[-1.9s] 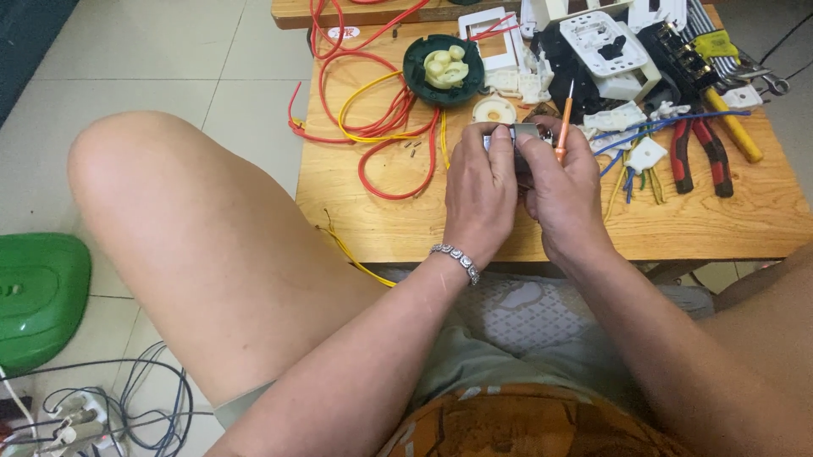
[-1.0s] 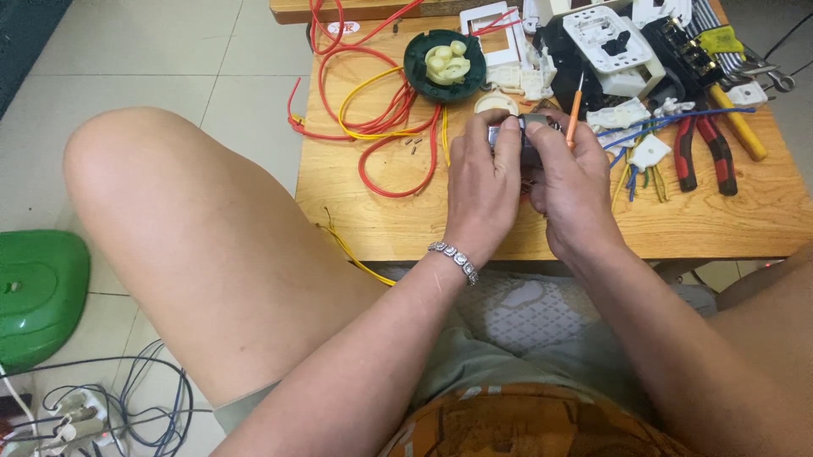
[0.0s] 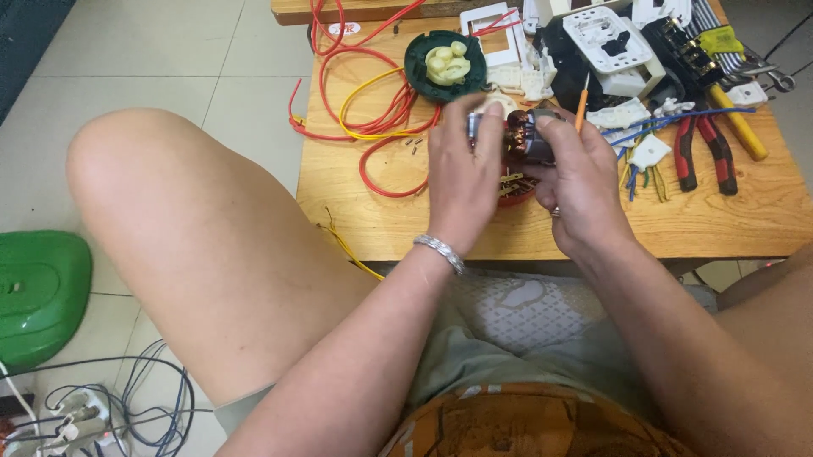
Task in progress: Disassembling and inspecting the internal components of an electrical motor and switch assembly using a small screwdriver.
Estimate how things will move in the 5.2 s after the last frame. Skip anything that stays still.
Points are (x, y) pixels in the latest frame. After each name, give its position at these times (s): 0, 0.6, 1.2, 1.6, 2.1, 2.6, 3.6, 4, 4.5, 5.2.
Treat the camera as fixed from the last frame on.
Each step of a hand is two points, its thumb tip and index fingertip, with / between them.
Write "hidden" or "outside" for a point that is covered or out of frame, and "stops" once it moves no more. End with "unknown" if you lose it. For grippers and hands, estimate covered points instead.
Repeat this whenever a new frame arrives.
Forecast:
orange screwdriver: (582, 109) (589, 103) (597, 101) (593, 105) (576, 104) (570, 104) (577, 100) (574, 98) (604, 130) (595, 139)
metal motor end bracket: (475, 128) (432, 82) (391, 103) (397, 101) (412, 98) stops
grey motor stator with copper coils: (533, 140) (546, 133) (555, 130) (549, 131) (537, 122) (532, 111) (531, 112) (531, 111) (483, 90) (360, 108)
motor rotor with shaft and bracket: (512, 138) (517, 128) (523, 127) (520, 131) (505, 131) (501, 122) (501, 125) (499, 124) (563, 109) (555, 118)
left hand: (494, 96)/(481, 93) (394, 82)/(423, 72) (409, 108)/(386, 100) (469, 94)/(440, 66) (551, 155)/(526, 95) (543, 142)/(519, 86) (544, 140)/(523, 82) (539, 140)/(524, 82) (462, 83)/(461, 82) (386, 122)/(353, 86)
right hand: (545, 119)/(548, 117) (565, 115)/(545, 116) (567, 108)/(561, 119) (561, 109)/(558, 120) (553, 102)/(547, 108) (543, 110)/(547, 89) (543, 107)/(548, 87) (543, 110)/(547, 88) (610, 79)/(584, 89) (601, 88)/(576, 101)

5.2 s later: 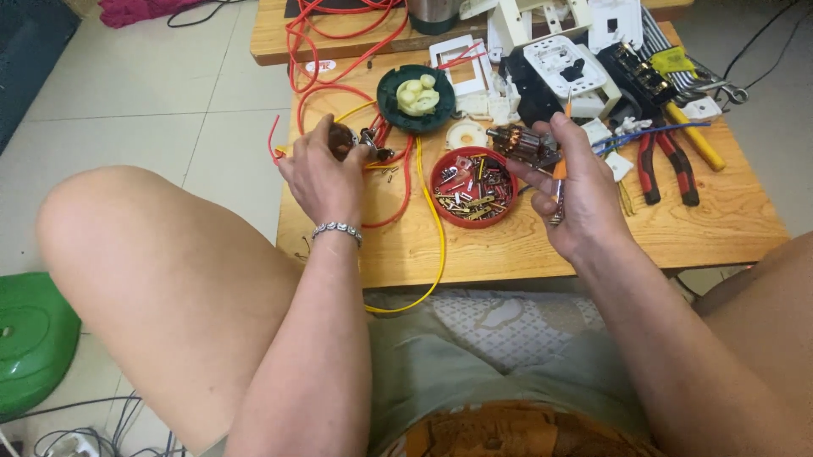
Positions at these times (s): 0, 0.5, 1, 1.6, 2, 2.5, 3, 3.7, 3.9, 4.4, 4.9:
orange screwdriver: (561, 163) (555, 164) (542, 151) (528, 139) (537, 132) (537, 140) (538, 140) (547, 148) (536, 149) (529, 165) (539, 164)
grey motor stator with copper coils: (338, 140) (354, 134) (357, 146) stops
motor rotor with shaft and bracket: (523, 143) (519, 151) (497, 153) (463, 146) (406, 125) (347, 113) (352, 112) stops
red dish of small metal parts: (473, 187) (473, 187) (473, 187) (473, 187) (473, 187) (473, 187) (473, 187) (473, 187) (473, 187) (473, 187) (481, 203)
left hand: (366, 150)/(332, 118) (379, 145)/(339, 114) (506, 176)/(489, 134) (452, 143)/(450, 125) (423, 122)/(401, 113) (350, 117)/(331, 100) (348, 112)/(322, 92) (381, 150)/(389, 147) (394, 176)/(403, 162) (391, 174)/(396, 155) (454, 187)/(458, 170)
right hand: (561, 117)/(542, 127) (549, 126)/(534, 133) (522, 131)/(514, 144) (492, 161)/(498, 126) (502, 152)/(505, 120) (504, 156)/(501, 133) (508, 156)/(503, 135) (526, 171)/(526, 161) (519, 174)/(518, 166) (509, 193)/(523, 185) (532, 189)/(539, 182)

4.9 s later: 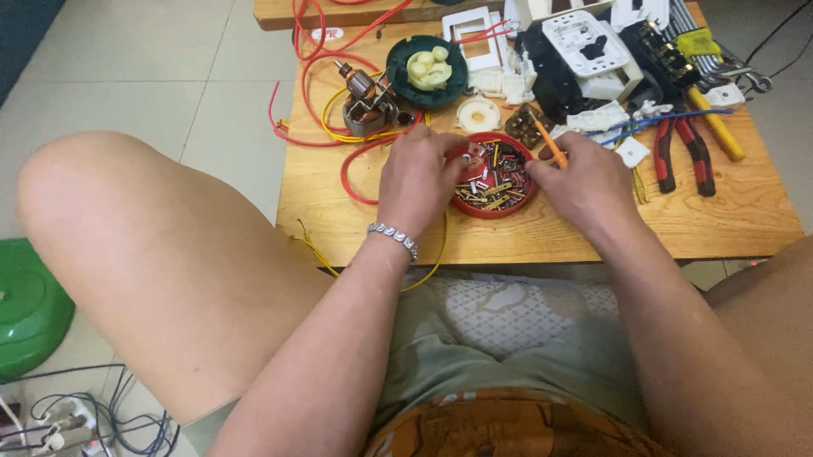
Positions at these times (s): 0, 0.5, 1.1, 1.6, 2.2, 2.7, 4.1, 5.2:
orange screwdriver: (550, 142) (532, 148) (544, 137) (525, 143) (512, 158) (542, 133) (647, 115) (631, 150)
red dish of small metal parts: (492, 175) (491, 170) (482, 175) (452, 165) (449, 166) (469, 166) (530, 189) (618, 180)
left hand: (460, 164)/(466, 145) (476, 163)/(477, 150) (445, 163)/(449, 150) (412, 155)/(418, 142) (411, 157)/(406, 137) (427, 165)/(431, 139) (488, 190)/(488, 165) (590, 217)/(582, 166)
right hand: (542, 168)/(549, 161) (542, 171)/(543, 156) (552, 167)/(552, 146) (528, 168)/(534, 152) (514, 167)/(515, 152) (544, 143)/(549, 129) (631, 138)/(638, 128) (628, 159)/(646, 149)

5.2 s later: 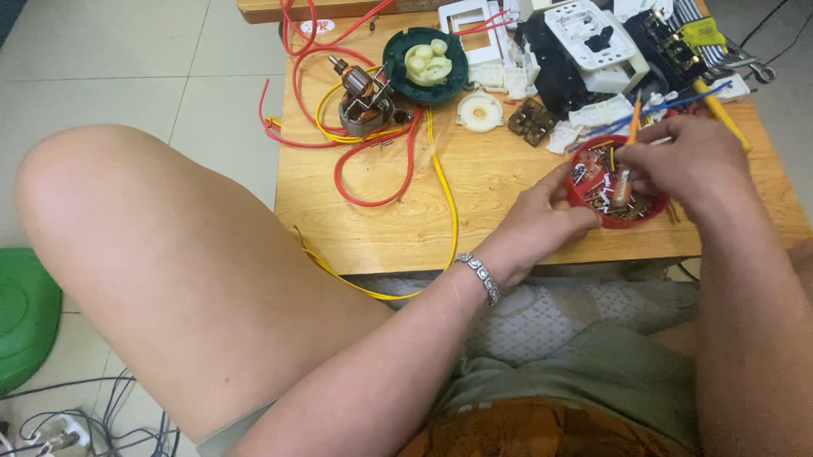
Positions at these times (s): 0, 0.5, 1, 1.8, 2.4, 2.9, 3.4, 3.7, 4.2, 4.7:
orange screwdriver: (629, 150) (560, 152) stops
red dish of small metal parts: (616, 182) (602, 195) stops
white switch plate with black insert: (589, 34) (589, 34) (589, 34) (589, 34) (585, 31) (566, 43) (560, 39) (550, 34) (524, 148) (485, 191)
small white plastic switch piece: hidden hidden hidden (694, 114) (635, 80) (622, 80) (614, 73) (617, 67) (609, 166) hidden
left hand: (590, 220)/(579, 167) (514, 176)/(516, 144) (510, 175)/(513, 150) (511, 177)/(513, 153) (510, 178)/(513, 153) (509, 178)/(513, 156) (506, 179)/(513, 156) (509, 178)/(512, 155) (440, 121)/(466, 128) (457, 223)/(455, 154)
right hand: (625, 159)/(642, 148) (673, 107)/(675, 103) (673, 122)/(678, 104) (722, 112)/(718, 90) (645, 51)/(639, 66) (622, 60)/(627, 56) (619, 51)/(621, 46) (618, 38)/(614, 49) (592, 149)/(583, 144) (531, 190)/(527, 187)

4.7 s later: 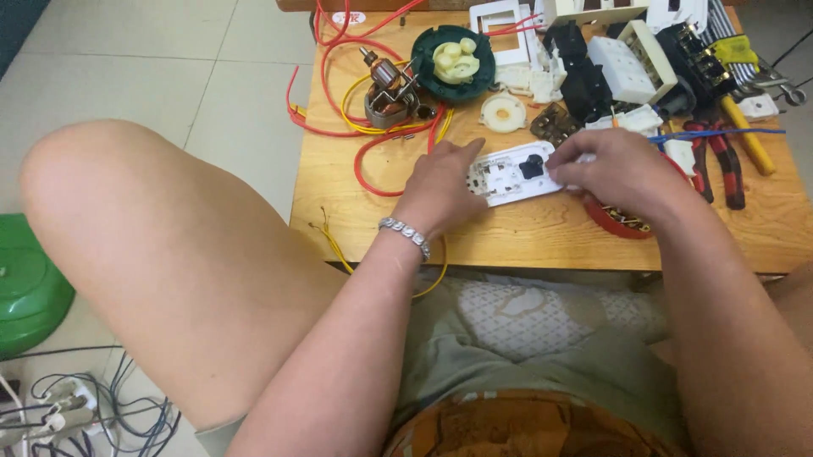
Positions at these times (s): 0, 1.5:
left hand: (477, 209)/(480, 140) (499, 203)/(480, 146)

